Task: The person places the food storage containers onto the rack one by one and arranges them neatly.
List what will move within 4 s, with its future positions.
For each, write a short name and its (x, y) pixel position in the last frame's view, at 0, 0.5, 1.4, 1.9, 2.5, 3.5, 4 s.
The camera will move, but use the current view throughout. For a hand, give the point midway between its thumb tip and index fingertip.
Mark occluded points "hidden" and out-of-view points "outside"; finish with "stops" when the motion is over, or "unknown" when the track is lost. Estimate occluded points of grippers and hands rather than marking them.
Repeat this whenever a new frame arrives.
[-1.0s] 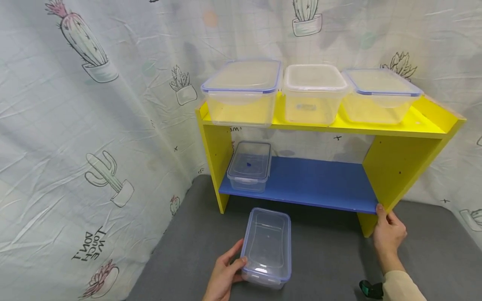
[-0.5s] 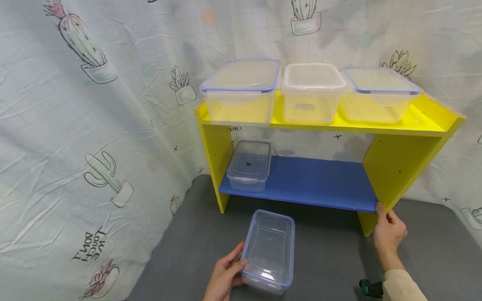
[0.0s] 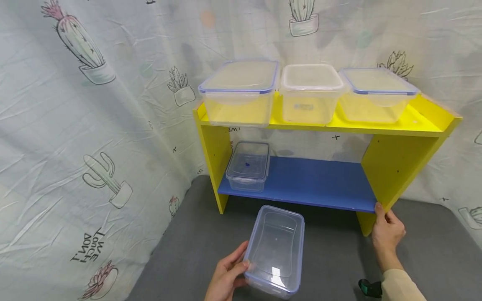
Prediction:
clear rectangular food container with blue-rimmed lid: (275, 251) (280, 243) (284, 229) (289, 221) (293, 213) (299, 199) (303, 193)
left hand: (247, 254) (250, 248) (254, 239) (260, 231) (265, 224) (273, 206) (277, 198)

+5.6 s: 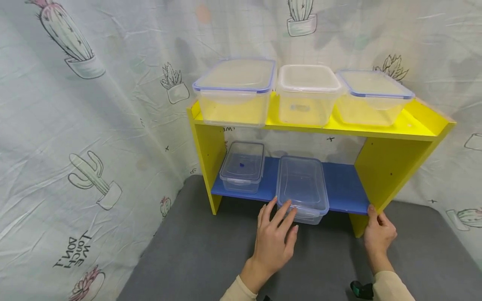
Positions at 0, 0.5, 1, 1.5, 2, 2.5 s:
clear rectangular food container with blue-rimmed lid: (303, 189) (304, 183) (305, 179) (307, 176) (309, 173) hidden
left hand: (295, 219) (299, 216) (301, 208) (303, 205) (307, 202) unknown

